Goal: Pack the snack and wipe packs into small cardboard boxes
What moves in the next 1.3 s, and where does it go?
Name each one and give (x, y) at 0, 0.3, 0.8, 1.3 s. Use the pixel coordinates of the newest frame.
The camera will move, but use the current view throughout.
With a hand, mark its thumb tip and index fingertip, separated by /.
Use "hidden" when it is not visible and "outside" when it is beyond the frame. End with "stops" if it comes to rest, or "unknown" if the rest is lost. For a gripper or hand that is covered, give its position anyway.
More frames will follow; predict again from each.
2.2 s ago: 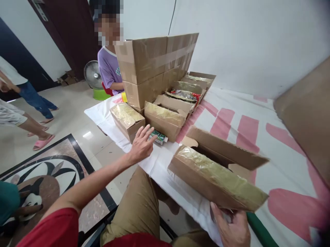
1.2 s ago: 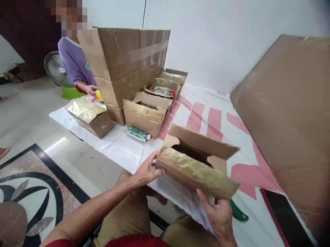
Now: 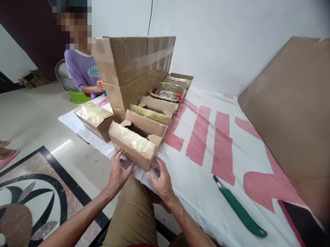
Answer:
open cardboard box with yellow tape: (136, 140) (138, 136) (151, 121) (155, 116)
open cardboard box with yellow tape: (153, 111) (153, 111) (173, 98) (169, 94)
left hand: (131, 164)/(124, 152) (138, 158)/(127, 146) (151, 138)/(142, 129) (155, 134)/(149, 124)
right hand: (150, 171)/(154, 158) (150, 166)/(155, 153) (161, 142)/(164, 133) (166, 134)/(168, 128)

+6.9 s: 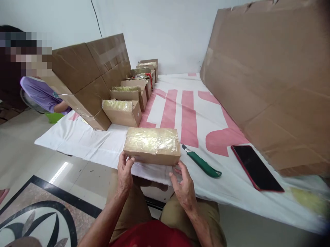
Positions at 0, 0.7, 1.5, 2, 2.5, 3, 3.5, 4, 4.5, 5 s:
small cardboard box with yellow-taped top: (152, 145) (146, 145) (145, 143) (143, 146) (143, 146) (145, 146) (147, 145) stops
green utility knife: (202, 163) (202, 163) (209, 152) (143, 135) (140, 134) (140, 135) (144, 135) (151, 135) (146, 135) (150, 135)
left hand: (133, 156)/(131, 149) (123, 146)/(120, 139) (127, 138)/(127, 130) (131, 140)/(131, 131) (131, 142)/(130, 129) (130, 142)/(130, 130) stops
right hand: (172, 171)/(174, 160) (171, 166)/(172, 155) (204, 153)/(206, 152) (144, 137)/(142, 134) (141, 136)/(139, 134) (142, 136)/(144, 136) (148, 134)/(154, 139) (154, 136)/(158, 140) (156, 134)/(157, 140) (160, 135)/(160, 141)

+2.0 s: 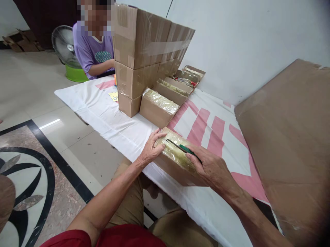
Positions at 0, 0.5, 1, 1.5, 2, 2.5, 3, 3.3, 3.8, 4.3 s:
small cardboard box with yellow-taped top: (175, 158) (174, 157) (177, 159) (181, 159) (184, 160) (183, 160) (185, 160) (184, 161) (188, 162) (189, 163)
green utility knife: (185, 149) (179, 146) (176, 145) (185, 150) (192, 153) (190, 152) (195, 154) (191, 154) (226, 174) (217, 190)
left hand: (164, 145)/(166, 135) (163, 147)/(165, 133) (162, 147)/(165, 134) (161, 147)/(164, 135) (162, 147)/(165, 135) (162, 147)/(164, 136) (162, 147)/(165, 136) (162, 147)/(165, 136) (162, 147)/(165, 136) (164, 143)/(158, 127)
right hand: (188, 153)/(182, 146) (182, 149)/(177, 144) (182, 149)/(180, 148) (195, 153)/(196, 159) (200, 158)/(198, 162) (208, 160)/(203, 165) (211, 163)/(205, 167) (209, 162)/(208, 170) (227, 175)/(230, 181) (223, 198)/(215, 188)

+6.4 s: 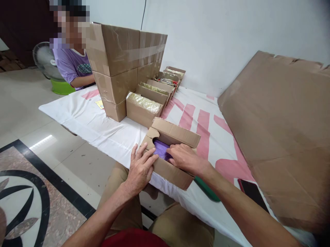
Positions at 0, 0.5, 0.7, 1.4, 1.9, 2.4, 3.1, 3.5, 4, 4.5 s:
small cardboard box with yellow-taped top: (170, 152) (172, 153) (172, 157) (170, 157) (170, 157) (170, 157) (170, 157) (170, 157) (166, 152) (156, 146)
purple wipe pack: (162, 150) (165, 149) (177, 143) (163, 151) (180, 128) (130, 109) (133, 121) stops
left hand: (148, 162)/(159, 156) (149, 160)/(159, 155) (147, 159)/(158, 153) (148, 157)/(143, 138) (155, 134)/(151, 120) (119, 120)/(113, 112) (138, 134)/(134, 124) (136, 137)/(136, 131) unknown
right hand: (170, 157)/(169, 156) (173, 148)/(171, 152) (192, 140)/(188, 144) (190, 167)/(198, 137) (184, 145)/(206, 118) (144, 117)/(140, 102) (138, 123)/(140, 118) (170, 117)/(169, 116) (183, 194)/(190, 178) (191, 200)/(185, 193)

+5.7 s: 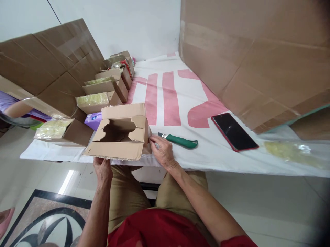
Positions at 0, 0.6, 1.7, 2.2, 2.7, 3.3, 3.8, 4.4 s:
small white sticker: hidden hidden hidden hidden hidden hidden (152, 134) (196, 120)
left hand: (111, 153)/(107, 147) (112, 151)/(108, 147) (113, 149)/(108, 146) (114, 148)/(109, 145) (114, 147)/(109, 143) stops
right hand: (152, 141)/(146, 140) (154, 140)/(148, 141) (153, 136)/(149, 137) (152, 135)/(148, 136) (152, 136)/(148, 131) (153, 135)/(149, 128) (153, 136)/(154, 135) (198, 122)/(196, 117)

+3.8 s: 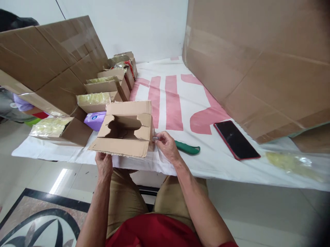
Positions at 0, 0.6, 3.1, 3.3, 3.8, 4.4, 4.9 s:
small cardboard box with yellow-taped top: (125, 129) (126, 131) (138, 126) (136, 126) (135, 126) stops
small white sticker: (155, 138) (199, 126) stops
small white sticker: hidden hidden (118, 140) (117, 141) (117, 138) (125, 170) (180, 163)
left hand: (114, 150)/(111, 146) (116, 148)/(113, 150) (116, 142)/(120, 141) (115, 143)/(119, 142) (116, 141)/(119, 141) (120, 168)/(123, 171) (156, 170)/(157, 174)
right hand: (155, 140)/(156, 139) (201, 128)/(199, 123) (160, 141)/(165, 136) (159, 140)/(164, 138) (159, 142)/(164, 137) (154, 167)/(155, 162) (184, 161)/(183, 163)

